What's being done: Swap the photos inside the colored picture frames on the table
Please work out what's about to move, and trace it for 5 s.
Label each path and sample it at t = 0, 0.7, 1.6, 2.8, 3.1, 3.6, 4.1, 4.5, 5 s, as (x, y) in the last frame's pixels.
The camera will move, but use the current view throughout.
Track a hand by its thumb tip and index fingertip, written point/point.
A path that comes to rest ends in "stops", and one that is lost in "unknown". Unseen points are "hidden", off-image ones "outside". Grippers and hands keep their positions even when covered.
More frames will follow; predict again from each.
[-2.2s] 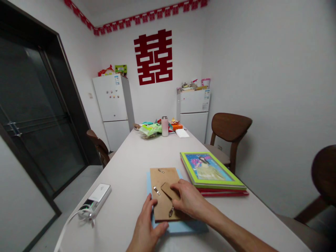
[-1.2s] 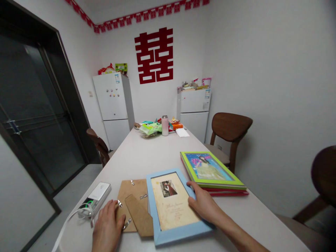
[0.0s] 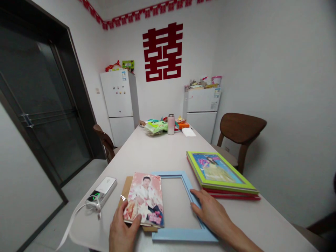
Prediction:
light blue picture frame: (177, 204) (175, 203) (175, 203) (175, 203) (175, 203) (175, 203) (175, 203) (174, 198) (173, 196)
brown backing board with stand: (128, 196) (128, 196) (128, 196) (128, 196) (128, 196) (128, 203) (143, 198) (175, 197) (175, 195)
pink portrait photo with cream back: (145, 200) (149, 199) (178, 198) (174, 200) (173, 199) (175, 200) (175, 200) hidden hidden
left hand: (137, 213)/(127, 201) (154, 230)/(148, 202) (163, 218)/(160, 200) (166, 225)/(162, 202) (157, 222)/(158, 203) (128, 227)/(124, 209) (143, 215)/(144, 196) (170, 225)/(168, 208) (172, 227)/(172, 220)
right hand: (195, 202)/(191, 189) (161, 197)/(153, 189) (188, 189)/(180, 178) (166, 200)/(161, 196) (163, 193)/(159, 193) (137, 231)/(136, 202) (170, 209)/(158, 195) (194, 218)/(181, 202) (189, 213)/(179, 201)

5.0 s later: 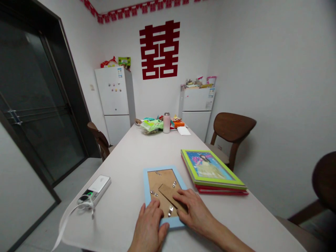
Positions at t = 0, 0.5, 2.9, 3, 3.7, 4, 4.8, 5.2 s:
light blue picture frame: (166, 194) (169, 198) (169, 195) (170, 197) (169, 198) (168, 198) (174, 181) (196, 161)
brown backing board with stand: (165, 193) (168, 198) (167, 194) (168, 197) (167, 200) (167, 199) (172, 180) hidden
left hand: (164, 224)/(164, 217) (168, 239)/(164, 221) (169, 229)/(161, 217) (167, 228)/(161, 221) (166, 237)/(163, 225) (167, 237)/(163, 224) (176, 209)/(171, 209) (197, 174)/(184, 161)
right hand: (181, 210)/(172, 198) (180, 193)/(175, 191) (160, 188)/(159, 187) (165, 182)/(163, 184) (161, 175)/(160, 176) (163, 174)/(161, 173) (188, 184)/(178, 182) (208, 162)/(201, 157)

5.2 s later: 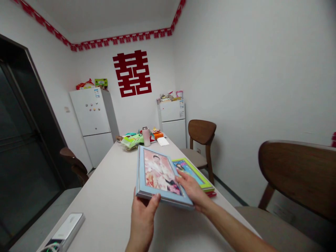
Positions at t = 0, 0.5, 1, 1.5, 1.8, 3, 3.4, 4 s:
light blue picture frame: (162, 176) (183, 172) (161, 173) (138, 173) (129, 175) (135, 179) (151, 204) (150, 235)
pink portrait photo with cream back: (161, 174) (182, 171) (161, 173) (137, 171) (129, 174) (135, 178) hidden hidden
lime green picture frame: (193, 174) (193, 174) (164, 192) (139, 189) (136, 176) stops
red picture frame: (210, 194) (210, 194) (159, 195) (139, 194) (136, 195) stops
left hand: (157, 192)/(149, 179) (175, 187)/(172, 182) (150, 198)/(150, 183) (126, 196)/(124, 185) (124, 178)/(112, 164) (130, 193)/(134, 196) (149, 237)/(150, 218) outside
right hand: (173, 175)/(170, 170) (194, 168)/(190, 166) (172, 175)/(169, 179) (151, 169)/(151, 169) (135, 173)/(140, 151) (140, 199)/(137, 194) (164, 188)/(164, 177) (166, 218)/(159, 205)

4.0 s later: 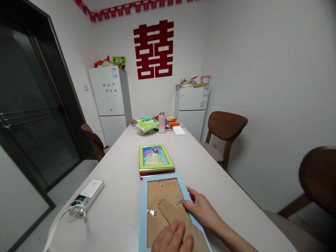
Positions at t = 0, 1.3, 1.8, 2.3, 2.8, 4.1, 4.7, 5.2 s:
light blue picture frame: (169, 212) (166, 214) (164, 214) (164, 213) (166, 214) (183, 214) stops
brown backing board with stand: (169, 211) (165, 213) (163, 214) (163, 212) (166, 214) (137, 212) (130, 218) (130, 218)
pink portrait photo with cream back: hidden hidden hidden hidden hidden (180, 212) (182, 211) (157, 191)
left hand: (188, 239)/(191, 237) (149, 223)/(145, 199) (147, 225)/(145, 200) (146, 223)/(144, 199) (147, 225)/(144, 200) (126, 205)/(128, 208) (141, 215)/(137, 197) (156, 213)/(154, 190)
right hand: (185, 201)/(177, 188) (168, 202)/(164, 201) (156, 207)/(152, 205) (168, 229)/(164, 228) (158, 187)/(156, 185) (185, 198)/(182, 189) (196, 194)/(192, 178) (192, 191)/(191, 176)

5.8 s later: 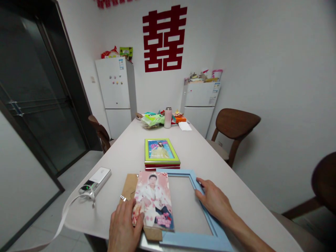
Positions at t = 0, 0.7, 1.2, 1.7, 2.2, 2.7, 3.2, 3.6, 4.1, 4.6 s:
light blue picture frame: (185, 204) (184, 205) (184, 205) (184, 205) (184, 205) (184, 205) (184, 205) (180, 200) stops
brown backing board with stand: (130, 193) (130, 193) (130, 193) (130, 193) (140, 202) (139, 194) (188, 201) (182, 196) (186, 195) (186, 193)
pink portrait photo with cream back: (153, 200) (159, 179) (191, 202) (182, 202) (183, 200) (183, 200) hidden hidden hidden hidden
left hand: (139, 212)/(138, 203) (155, 194)/(156, 181) (167, 219)/(165, 198) (177, 232)/(174, 209) (138, 240)/(139, 205) (126, 221)/(128, 198) (177, 233)/(175, 209) (173, 226)/(172, 210) (182, 249)/(177, 216) (179, 248)/(177, 218)
right hand: (198, 188)/(196, 178) (177, 179)/(173, 173) (197, 186)/(189, 175) (190, 186)/(188, 172) (162, 206)/(160, 190) (153, 215)/(144, 190) (207, 223)/(190, 207) (198, 219)/(185, 202) (195, 192)/(189, 191) (196, 218)/(184, 215)

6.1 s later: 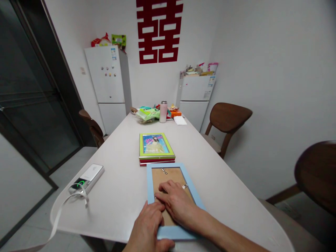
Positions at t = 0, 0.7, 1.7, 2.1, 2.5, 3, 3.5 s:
light blue picture frame: (173, 196) (175, 199) (201, 174) (215, 173) (209, 171) stops
lime green picture frame: (155, 145) (155, 145) (155, 145) (155, 145) (155, 145) (155, 145) (156, 172)
left hand: (169, 247)/(167, 229) (172, 248)/(166, 225) (209, 207)/(200, 197) (202, 192)/(190, 171) (197, 192)/(195, 179) (162, 166)/(159, 165) (153, 183)/(148, 170)
right hand: (162, 201)/(159, 202) (167, 169)/(167, 170) (202, 181)/(193, 173) (224, 165)/(223, 159) (220, 164)/(218, 158) (161, 160)/(158, 154) (164, 170)/(163, 156)

